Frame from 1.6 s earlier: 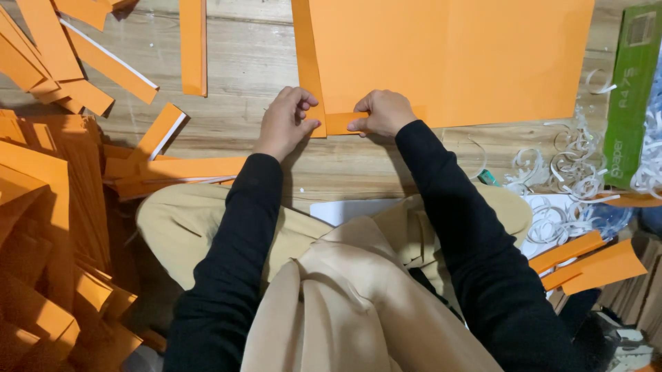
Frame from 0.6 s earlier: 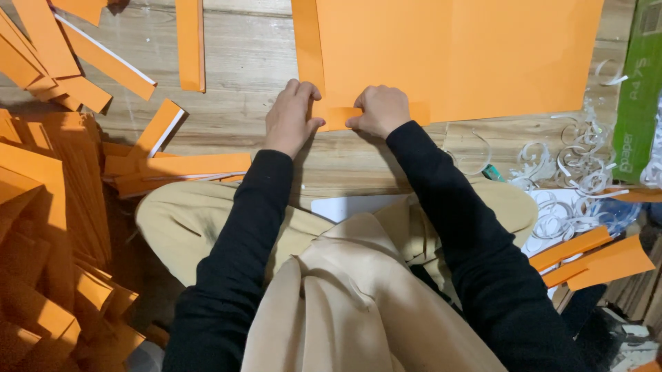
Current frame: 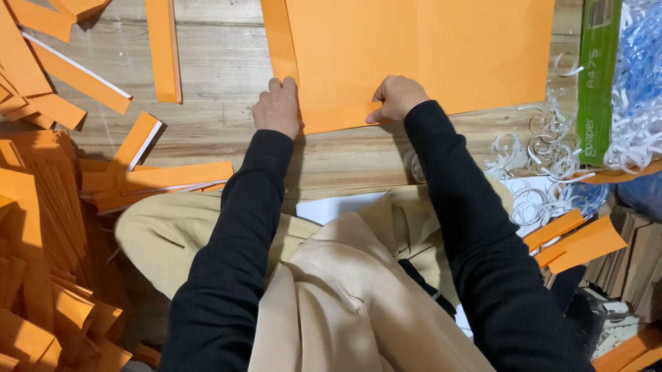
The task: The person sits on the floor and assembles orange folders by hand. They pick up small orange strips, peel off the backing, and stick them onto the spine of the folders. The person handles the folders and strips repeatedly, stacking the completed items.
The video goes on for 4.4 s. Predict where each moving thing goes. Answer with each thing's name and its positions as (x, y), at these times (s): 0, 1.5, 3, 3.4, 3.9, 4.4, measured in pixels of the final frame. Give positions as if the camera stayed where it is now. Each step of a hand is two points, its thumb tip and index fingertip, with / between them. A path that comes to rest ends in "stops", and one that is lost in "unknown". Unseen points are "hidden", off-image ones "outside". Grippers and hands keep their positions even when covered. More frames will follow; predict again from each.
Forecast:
orange printed folder: (414, 54) (417, 28) (411, 27) (409, 25) (405, 31) (404, 20)
left hand: (299, 129)/(290, 95) (326, 152)/(328, 134) (304, 149)/(302, 131) (307, 145)/(315, 125) (314, 144)/(329, 118) (312, 148)/(306, 139)
right hand: (370, 120)/(377, 113) (355, 150)/(354, 128) (383, 144)/(394, 115) (384, 145)/(394, 116) (352, 156)/(354, 127) (378, 140)/(388, 126)

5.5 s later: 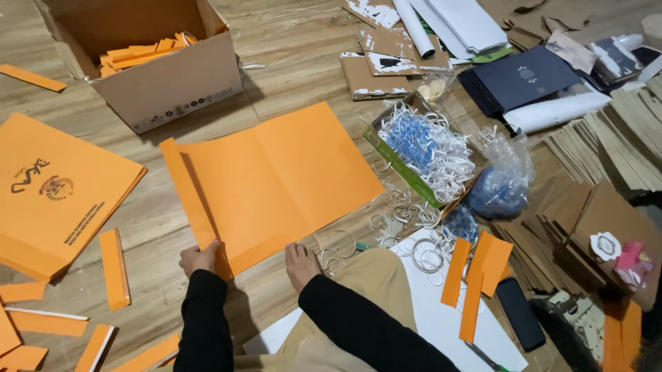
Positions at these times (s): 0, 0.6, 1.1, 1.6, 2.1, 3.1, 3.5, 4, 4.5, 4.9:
orange printed folder: (277, 184) (316, 88) (229, 168) (217, 188) (210, 211) (189, 224) (200, 224) (205, 224) (203, 226) (202, 228)
orange adhesive strip: hidden hidden hidden hidden outside (244, 235) (278, 254) stops
left hand: (222, 240)/(209, 249) (209, 140)/(221, 133) (111, 233)/(42, 234) (120, 291)/(109, 290) outside (251, 234)/(247, 229) (292, 247)/(286, 247) (303, 245)/(280, 245) (302, 244)/(281, 246) (301, 247)/(285, 249)
right hand: (291, 265)/(288, 247) (356, 94)/(342, 58) (330, 119)/(330, 108) (306, 186)/(304, 180) (301, 196)/(306, 191) (311, 234)/(303, 220) (307, 227)/(305, 212) (310, 237)/(303, 212) stops

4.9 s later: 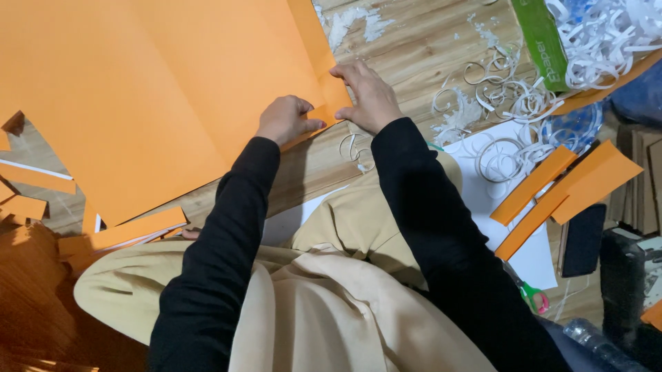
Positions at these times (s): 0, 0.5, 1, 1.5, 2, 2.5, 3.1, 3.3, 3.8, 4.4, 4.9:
orange adhesive strip: (293, 131) (289, 131) (283, 130) (282, 128) (283, 127) (279, 125) (273, 129) (275, 127) (275, 127) (279, 124) (282, 130)
left hand: (325, 125)/(301, 127) (323, 124)/(303, 126) (322, 125)/(313, 113) (322, 124)/(314, 119) (322, 121)/(318, 114) (295, 139)/(269, 119) (264, 145)/(241, 127) (264, 144)/(247, 134) (264, 143)/(247, 128) (260, 142)/(246, 131) (262, 148)/(232, 135)
right hand: (338, 117)/(333, 74) (334, 119)/(333, 74) (333, 121)/(332, 73) (329, 125)/(331, 74) (328, 125)/(331, 74) (324, 125)/(330, 76) (323, 126)/(328, 77) (322, 126)/(328, 78) (322, 126)/(328, 77) (323, 128)/(330, 81) (292, 170)/(282, 142)

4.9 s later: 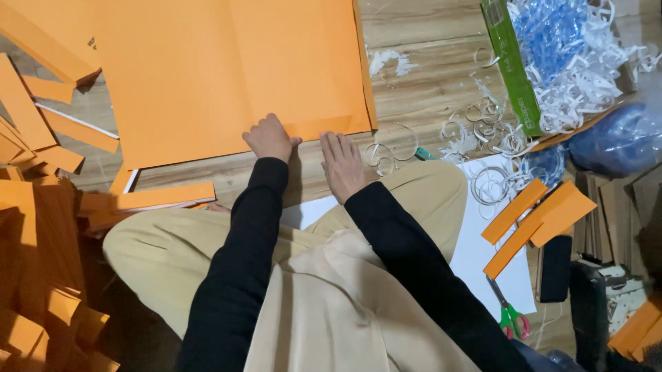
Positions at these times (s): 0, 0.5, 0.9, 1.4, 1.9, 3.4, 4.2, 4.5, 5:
orange printed folder: (238, 70) (235, 69) (234, 68) (236, 63) (236, 66) (295, 42) (293, 37) (291, 37) (291, 48)
left hand: (298, 142)/(275, 127) (318, 152)/(318, 139) (285, 157)/(284, 144) (308, 159)/(317, 135) (285, 161)/(279, 145) (351, 99)/(345, 68) (347, 25)/outside (342, 15)/outside (363, 135)/(363, 107)
right hand: (323, 163)/(321, 135) (334, 162)/(336, 137) (350, 154)/(359, 133) (327, 158)/(323, 136) (353, 151)/(357, 134) (358, 116)/(360, 102) (353, 122)/(358, 65) (358, 136)/(357, 66) (360, 112)/(365, 107)

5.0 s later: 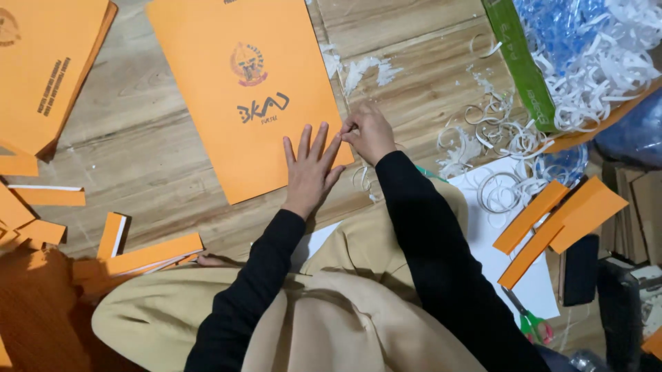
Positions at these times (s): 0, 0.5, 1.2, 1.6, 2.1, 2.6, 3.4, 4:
orange printed folder: (250, 83) (246, 98) (246, 112) (247, 106) (251, 102) (242, 104) (253, 102) (251, 114)
left hand: (345, 167)/(341, 135) (331, 186)/(329, 161) (316, 184)/(322, 162) (324, 185)/(318, 150) (321, 190)/(317, 157) (326, 182)/(322, 150) (327, 187)/(322, 152) (321, 184)/(303, 144)
right hand: (341, 137)/(345, 130) (336, 162)/(339, 154) (297, 100)/(295, 64) (252, 50)/(230, 22) (183, 78)/(149, 62) (194, 188)/(184, 181) (233, 183)/(203, 184) (328, 134)/(312, 118)

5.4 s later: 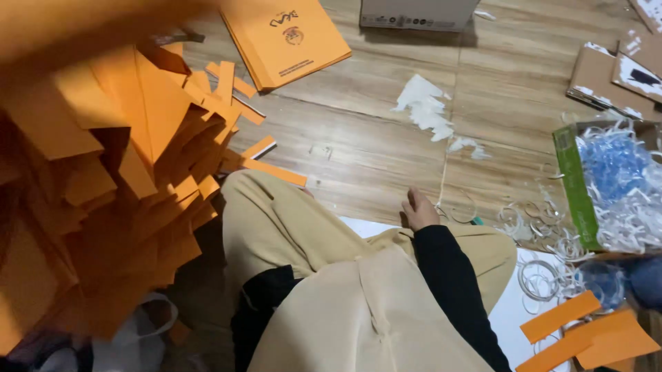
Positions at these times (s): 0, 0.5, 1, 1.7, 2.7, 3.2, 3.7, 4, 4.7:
orange printed folder: (288, 36) (288, 36) (288, 36) (288, 37) (286, 49) (284, 42) (359, 49) (397, 99) (436, 114)
right hand: (403, 203)/(411, 189) (403, 209)/(409, 192) (395, 175)/(401, 166) (324, 59)/(348, 46) (323, 65)/(351, 45) (339, 56)/(342, 39) (427, 98)/(429, 94) (450, 161)/(451, 156) (537, 143)/(538, 139)

